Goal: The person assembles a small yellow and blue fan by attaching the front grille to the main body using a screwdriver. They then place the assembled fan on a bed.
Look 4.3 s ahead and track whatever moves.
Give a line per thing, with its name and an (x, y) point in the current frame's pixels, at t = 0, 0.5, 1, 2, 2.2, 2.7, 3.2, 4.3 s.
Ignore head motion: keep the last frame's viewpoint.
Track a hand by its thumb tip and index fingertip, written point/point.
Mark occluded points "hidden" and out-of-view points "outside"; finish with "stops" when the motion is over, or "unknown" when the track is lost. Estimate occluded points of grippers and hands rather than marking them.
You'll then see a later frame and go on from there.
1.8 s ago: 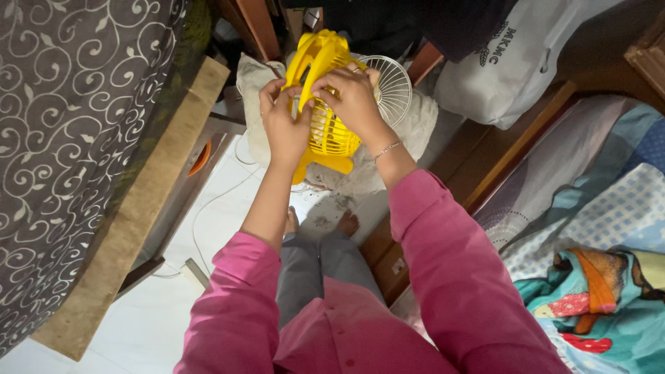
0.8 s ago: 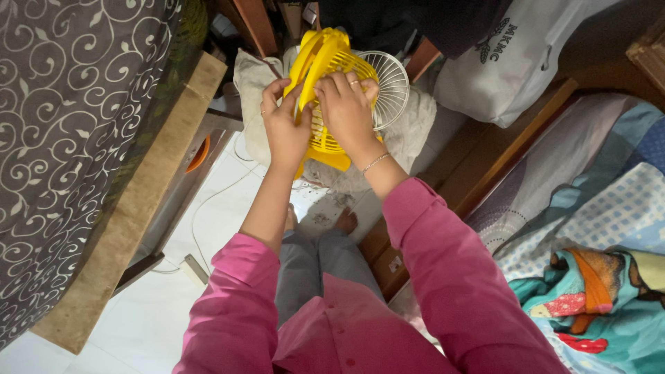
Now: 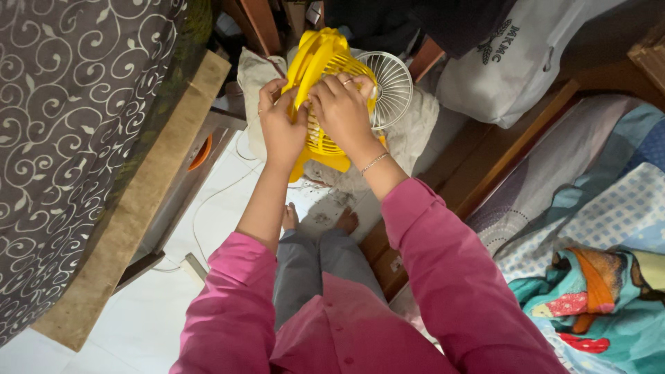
yellow-handled screwdriver: (381, 138) (381, 138) (381, 138) (324, 110) (324, 110) (319, 111) (320, 112) (333, 119)
left hand: (304, 106)/(299, 90) (298, 100)/(295, 91) (280, 96)/(278, 90) (282, 103)/(279, 92) (282, 104)/(280, 93) (284, 104)/(283, 93) (289, 104)/(286, 93) (304, 115)/(297, 94)
right hand: (314, 96)/(316, 96) (306, 95)/(307, 93) (402, 115)/(400, 112) (328, 116)/(320, 105) (326, 116)/(318, 105) (323, 118)/(316, 106) (321, 119)/(316, 106) (331, 126)/(337, 109)

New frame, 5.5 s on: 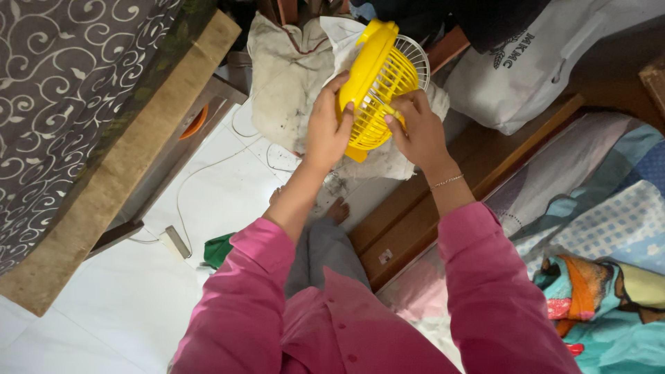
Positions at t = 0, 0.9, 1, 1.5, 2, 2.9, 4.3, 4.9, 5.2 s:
small yellow fan: (375, 89) (326, 83) (319, 82) (307, 78) (307, 81) (312, 79) (370, 90) (351, 81) (323, 79)
yellow-handled screwdriver: (389, 110) (328, 91) (318, 92) (300, 96) (302, 96) (311, 89) (403, 107) (367, 93) (328, 84)
left hand: (349, 105)/(344, 79) (303, 87)/(284, 62) (290, 87)/(274, 60) (274, 85)/(259, 61) (273, 84)/(258, 61) (281, 83)/(262, 62) (342, 96)/(353, 64) (328, 80)/(324, 65) (295, 78)/(292, 63)
right hand: (388, 117)/(393, 104) (324, 103)/(328, 86) (312, 101)/(316, 82) (299, 103)/(304, 87) (301, 103)/(306, 88) (308, 98)/(315, 86) (396, 115)/(399, 99) (359, 97)/(361, 89) (332, 95)/(330, 84)

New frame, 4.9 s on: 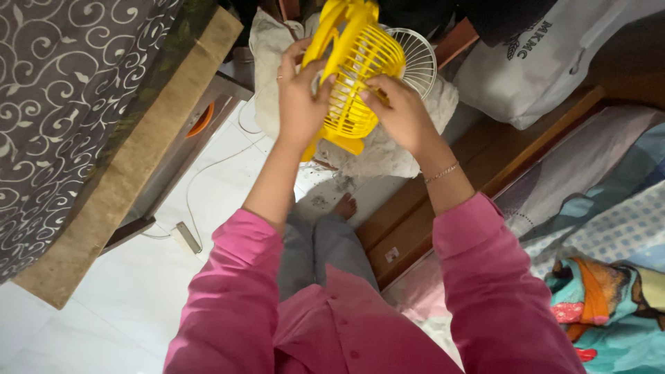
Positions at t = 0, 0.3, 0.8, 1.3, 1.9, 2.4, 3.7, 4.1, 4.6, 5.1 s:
small yellow fan: (355, 79) (327, 77) (312, 76) (313, 76) (313, 74) (317, 74) (286, 76) (285, 78) (287, 81) (321, 82)
yellow-handled screwdriver: (372, 90) (332, 82) (308, 78) (316, 82) (313, 72) (319, 75) (299, 49) (280, 63) (291, 53) (306, 73)
left hand: (332, 78)/(327, 63) (299, 77)/(295, 62) (279, 79)/(274, 66) (278, 80)/(272, 60) (279, 77)/(274, 58) (284, 74)/(279, 56) (244, 83)/(242, 67) (231, 91)/(235, 80) (239, 89)/(239, 77) (296, 84)/(290, 70)
right hand: (363, 95)/(366, 86) (336, 93)/(333, 82) (311, 85)/(311, 76) (309, 86)/(315, 56) (312, 78)/(321, 60) (319, 79)/(322, 69) (298, 68)/(304, 50) (277, 77)/(283, 62) (286, 69)/(293, 56) (302, 79)/(309, 65)

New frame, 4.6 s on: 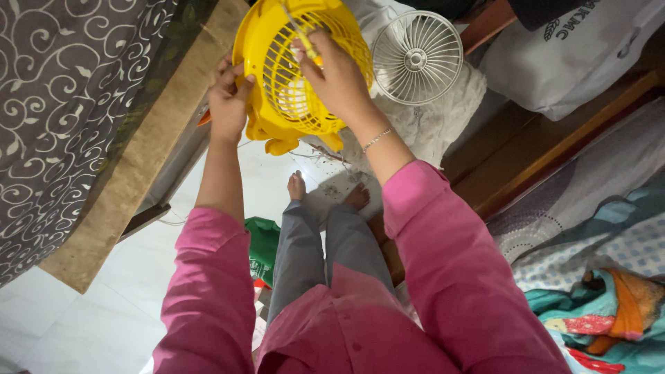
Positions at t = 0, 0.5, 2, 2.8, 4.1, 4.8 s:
small yellow fan: (301, 71) (337, 72) (340, 63) (343, 63) (394, 76) (395, 76)
yellow-handled screwdriver: (306, 42) (321, 63) (348, 75) (351, 78) (422, 100) (425, 104)
left hand: (252, 79)/(252, 67) (310, 74)/(305, 59) (306, 61)/(302, 50) (311, 64)/(309, 51) (379, 97)/(363, 82) (371, 99)/(363, 47)
right hand: (300, 58)/(307, 45) (317, 69)/(324, 55) (349, 87)/(356, 69) (348, 86)/(354, 70) (416, 107)/(420, 90) (427, 111)/(426, 97)

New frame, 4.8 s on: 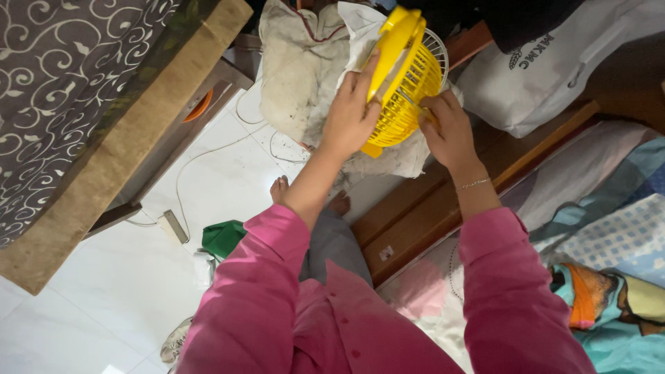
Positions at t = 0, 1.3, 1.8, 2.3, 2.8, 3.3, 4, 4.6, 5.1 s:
small yellow fan: (401, 81) (377, 73) (381, 72) (383, 71) (376, 71) (365, 69) (364, 66) (359, 65) (370, 61)
yellow-handled screwdriver: (423, 111) (389, 88) (391, 89) (393, 90) (396, 89) (378, 78) (381, 84) (374, 73) (388, 72)
left hand: (375, 101)/(374, 50) (355, 91)/(343, 42) (364, 90)/(346, 37) (367, 82)/(350, 34) (360, 76)/(342, 31) (346, 70)/(329, 31) (340, 69)/(328, 27) (338, 63)/(321, 24) (345, 58)/(332, 12)
right hand: (424, 118)/(424, 105) (396, 95)/(395, 81) (396, 94)/(396, 82) (396, 98)/(398, 87) (388, 95)/(394, 82) (377, 87)/(382, 67) (372, 90)/(394, 75) (371, 83)/(383, 72) (381, 82)/(396, 68)

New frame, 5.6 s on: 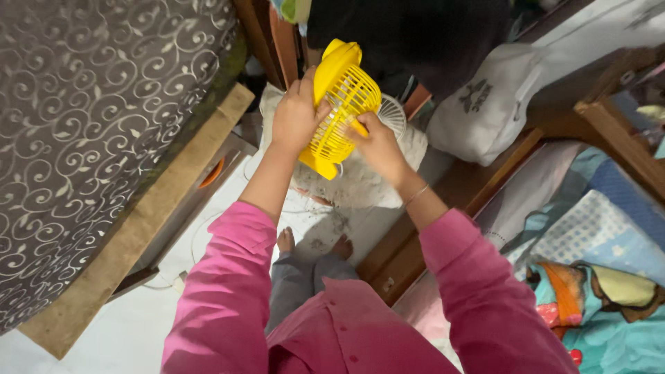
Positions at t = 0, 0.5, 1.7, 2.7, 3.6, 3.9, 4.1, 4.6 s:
small yellow fan: (339, 108) (339, 86) (343, 85) (349, 86) (353, 82) stops
yellow-handled screwdriver: (354, 124) (365, 100) (381, 84) (384, 80) (383, 82) (391, 97) (394, 87) (400, 82)
left hand: (326, 102)/(312, 66) (328, 64)/(312, 16) (332, 58)/(318, 4) (343, 54)/outside (349, 53)/outside (352, 55)/outside (350, 51)/outside (354, 53)/outside
right hand: (349, 122)/(356, 125) (356, 83)/(363, 91) (374, 90)/(388, 80) (386, 76)/(387, 86) (389, 81)/(397, 92) (379, 101)/(412, 90) (385, 89)/(407, 90) (387, 89)/(411, 86)

